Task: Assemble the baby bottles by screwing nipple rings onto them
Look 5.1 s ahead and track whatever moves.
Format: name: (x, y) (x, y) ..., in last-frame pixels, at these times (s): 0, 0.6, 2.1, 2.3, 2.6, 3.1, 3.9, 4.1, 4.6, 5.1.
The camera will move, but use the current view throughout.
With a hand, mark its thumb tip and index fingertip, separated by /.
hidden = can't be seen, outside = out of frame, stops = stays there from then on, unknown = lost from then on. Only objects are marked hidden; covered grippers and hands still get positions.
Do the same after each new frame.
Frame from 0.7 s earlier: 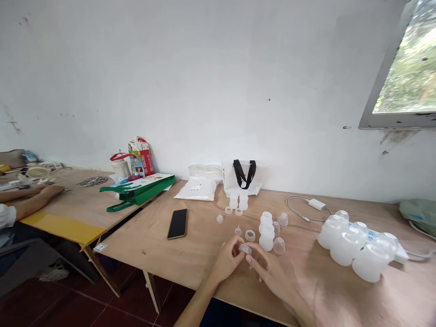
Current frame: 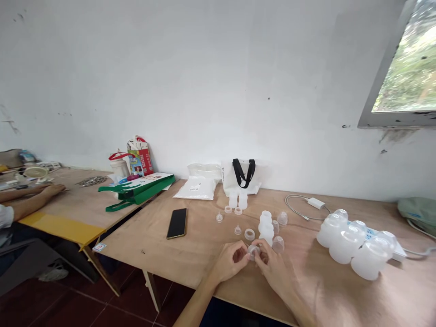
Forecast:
translucent baby bottle: (266, 234) (266, 234) (266, 234) (266, 234) (266, 234) (266, 234) (265, 235) (256, 240) (258, 245) (258, 256)
white screw ring: (253, 252) (255, 256) (253, 250) (253, 248) (253, 249) (254, 247) (259, 243) (260, 241) (263, 238) (269, 250)
clear silicone nipple: (250, 255) (250, 258) (252, 252) (251, 251) (252, 252) (253, 245) hidden hidden hidden (274, 249)
left hand: (251, 256)/(247, 260) (248, 265)/(243, 267) (249, 251)/(247, 259) (252, 251)/(246, 258) (252, 251)/(246, 259) (252, 248)/(252, 252) (263, 260)/(256, 233) (260, 255)/(252, 229) (263, 257)/(260, 236) (268, 266)/(263, 239)
right hand: (254, 251)/(252, 251) (255, 257)/(257, 261) (256, 251)/(255, 255) (256, 248)/(253, 253) (255, 249)/(253, 254) (260, 250)/(251, 240) (274, 236)/(270, 220) (267, 240)/(261, 226) (268, 243)/(259, 232) (274, 247)/(269, 248)

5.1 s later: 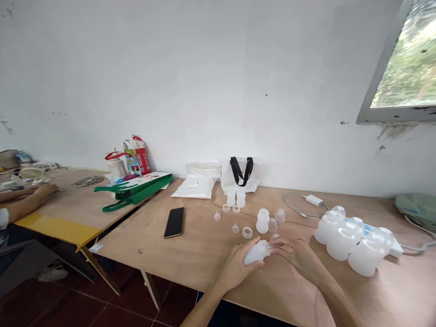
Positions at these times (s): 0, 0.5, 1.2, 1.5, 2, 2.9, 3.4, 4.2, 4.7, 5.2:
translucent baby bottle: (255, 254) (254, 257) (254, 256) (255, 257) (255, 257) (254, 251) (248, 246) (239, 240) (240, 246) (248, 245)
white screw ring: (266, 248) (266, 253) (266, 251) (267, 251) (267, 252) (262, 243) (249, 236) (253, 236) (256, 246) (263, 240)
clear silicone nipple: (270, 247) (270, 252) (270, 248) (271, 250) (271, 250) (266, 241) (249, 231) (259, 236) (262, 246) (269, 238)
clear dome cap: (275, 241) (275, 241) (275, 241) hidden hidden hidden (274, 242) (263, 236) (264, 246) (270, 238)
left hand: (265, 264)/(260, 238) (265, 272)/(261, 248) (265, 270)/(261, 247) (266, 271)/(260, 247) (266, 271)/(260, 247) (259, 262)/(252, 245) (255, 259)/(250, 247) (244, 247)/(243, 231) (245, 255)/(245, 241) (258, 253)/(251, 240)
right hand: (270, 246)/(266, 247) (266, 244)/(275, 260) (270, 243)/(274, 256) (271, 241)/(277, 255) (270, 242)/(275, 254) (265, 243)/(260, 239) (276, 237)/(271, 233) (266, 245)/(262, 234) (266, 250)/(260, 238) (274, 242)/(267, 229)

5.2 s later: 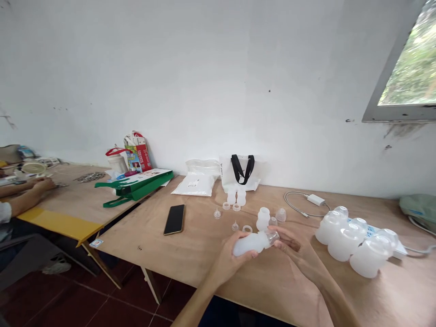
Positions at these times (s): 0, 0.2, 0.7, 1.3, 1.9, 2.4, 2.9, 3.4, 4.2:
translucent baby bottle: (249, 244) (261, 255) (323, 240) stops
white screw ring: (264, 240) (267, 242) (328, 229) hidden hidden hidden hidden hidden hidden
clear dome cap: (271, 238) (270, 236) (331, 224) stops
white screw ring: (247, 229) (247, 229) (247, 229) (247, 229) (247, 229) (247, 229) (247, 232) (247, 239) (247, 239)
left hand: (258, 253)/(252, 239) (267, 268)/(264, 247) (266, 280)/(266, 260) (261, 278)/(264, 259) (250, 262)/(253, 248) (251, 258)/(252, 247) (248, 257)/(254, 236) (245, 249)/(248, 234) (244, 248)/(246, 239)
right hand: (275, 242)/(268, 228) (273, 240)/(269, 223) (324, 229)/(327, 224) (331, 226)/(333, 218) (256, 257)/(249, 247) stops

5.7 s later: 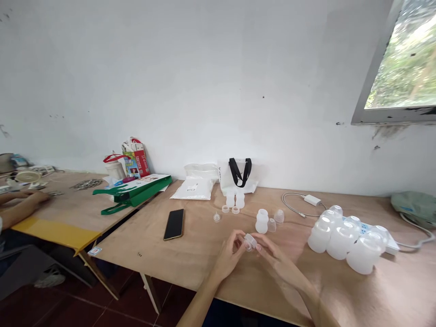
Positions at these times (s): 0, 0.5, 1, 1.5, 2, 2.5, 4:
white screw ring: (251, 242) (253, 240) (252, 241) (252, 241) (249, 246) (259, 248) (270, 227)
left hand: (247, 242)/(246, 238) (249, 244)/(246, 248) (247, 243)/(245, 247) (247, 243)/(244, 246) (249, 248)/(246, 251) (259, 259)/(254, 261) (251, 229)/(251, 225)
right hand: (257, 244)/(247, 238) (256, 242)/(252, 246) (254, 245)/(255, 245) (253, 246)/(250, 238) (252, 251)/(244, 242) (259, 246)/(256, 247) (274, 228)/(267, 220)

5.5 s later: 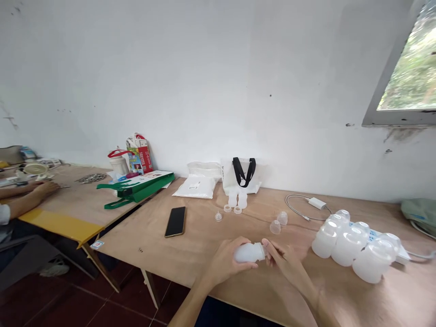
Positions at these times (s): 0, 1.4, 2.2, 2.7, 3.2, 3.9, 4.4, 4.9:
translucent baby bottle: (247, 253) (242, 253) (240, 238) (241, 240) (242, 242) (245, 243) (243, 248) (264, 251)
white screw ring: (261, 252) (256, 251) (241, 233) (242, 232) (246, 233) (258, 238) (258, 246) (275, 244)
clear silicone nipple: (266, 252) (263, 251) (243, 227) (243, 224) (248, 227) (263, 236) (265, 246) hidden
clear dome cap: (275, 227) (275, 227) (275, 227) (274, 227) (273, 230) (271, 235) (267, 246) (272, 247)
left hand: (257, 268)/(252, 246) (254, 271)/(250, 246) (245, 246)/(240, 233) (248, 250)/(244, 233) (248, 252)/(245, 231) (253, 252)/(250, 231) (252, 258)/(251, 239) unknown
right hand: (263, 241)/(269, 263) (262, 248)/(261, 259) (263, 241)/(258, 228) (277, 247)/(277, 226) unknown

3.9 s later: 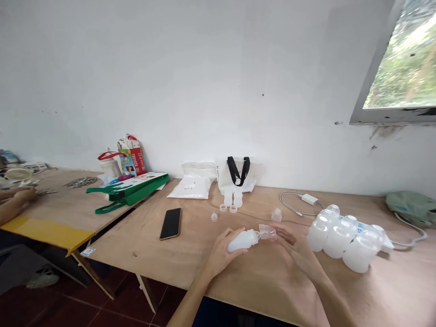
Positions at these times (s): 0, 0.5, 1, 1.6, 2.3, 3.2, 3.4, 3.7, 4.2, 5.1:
translucent baby bottle: (241, 242) (239, 247) (260, 249) (286, 251) (346, 261) stops
white screw ring: (253, 236) (253, 244) (270, 242) (290, 239) hidden hidden hidden hidden hidden hidden
clear silicone nipple: (259, 234) (260, 244) hidden hidden hidden hidden hidden hidden hidden hidden
clear dome cap: (266, 233) (262, 244) (267, 245) (292, 232) (358, 243) stops
right hand: (275, 235)/(270, 225) (267, 247)/(259, 237) (270, 249)/(263, 238) (292, 233)/(291, 225) (349, 243)/(354, 240) (260, 253)/(253, 243) (259, 254)/(252, 243) (259, 254)/(252, 243) (257, 259)/(248, 244) (256, 257)/(247, 244)

